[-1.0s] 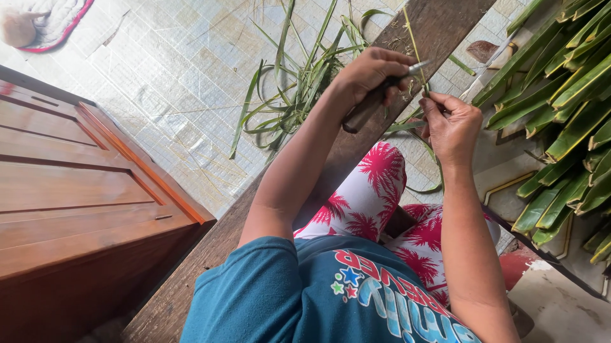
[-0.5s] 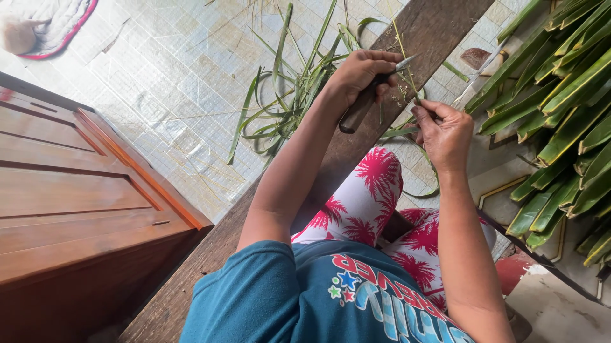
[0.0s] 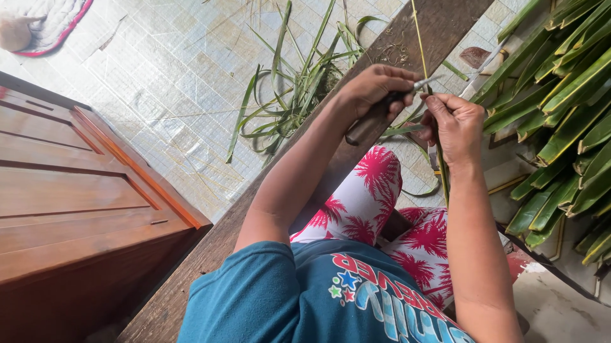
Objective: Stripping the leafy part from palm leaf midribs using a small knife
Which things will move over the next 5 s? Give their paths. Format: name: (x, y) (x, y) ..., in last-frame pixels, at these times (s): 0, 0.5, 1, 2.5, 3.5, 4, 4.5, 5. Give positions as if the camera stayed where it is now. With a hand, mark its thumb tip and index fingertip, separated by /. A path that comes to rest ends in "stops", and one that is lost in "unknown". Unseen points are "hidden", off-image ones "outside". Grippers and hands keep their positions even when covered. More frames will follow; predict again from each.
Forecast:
small knife with wooden handle: (387, 106) (388, 105) (370, 86) (394, 110) (391, 110) (374, 86) (392, 108) (379, 91)
left hand: (410, 84)/(422, 81) (411, 85)/(418, 82) (391, 54)/(400, 50) (420, 91)/(431, 85) (418, 92)/(429, 88) (397, 53)/(405, 51) (419, 90)/(428, 84) (402, 59)/(412, 59)
right hand: (428, 98)/(424, 96) (431, 97)/(428, 105) (424, 105)/(418, 105) (441, 97)/(436, 110) (439, 98)/(436, 108) (436, 104)/(424, 108) (443, 96)/(438, 107) (441, 100)/(429, 110)

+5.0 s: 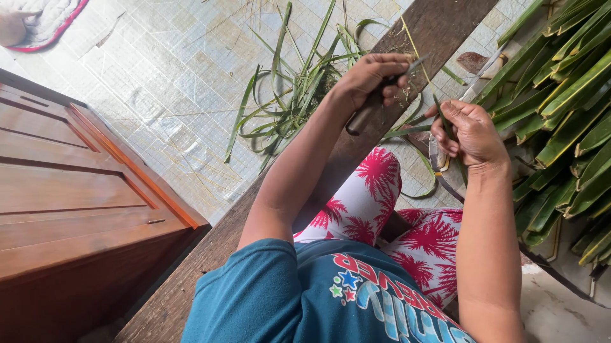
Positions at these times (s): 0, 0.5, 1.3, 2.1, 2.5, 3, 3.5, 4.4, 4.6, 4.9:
small knife with wooden handle: (381, 94) (384, 105) (393, 112) (389, 112) (386, 110) (373, 98) (391, 111) (384, 99) (396, 109) (396, 108)
left hand: (404, 63)/(414, 63) (406, 78)/(412, 73) (413, 92)/(420, 86) (412, 95)/(417, 88) (407, 93)/(411, 88) (394, 72)/(396, 67) (411, 93)/(419, 87) (406, 73)/(411, 66) (413, 90)/(421, 85) (414, 89)/(419, 86)
right hand: (443, 104)/(430, 114) (437, 101)/(425, 104) (427, 101)/(416, 110) (426, 102)/(420, 120) (425, 102)/(419, 117) (424, 107)/(415, 117) (432, 99)/(424, 113) (429, 98)/(419, 103) (429, 96)/(418, 110) (424, 96)/(422, 111)

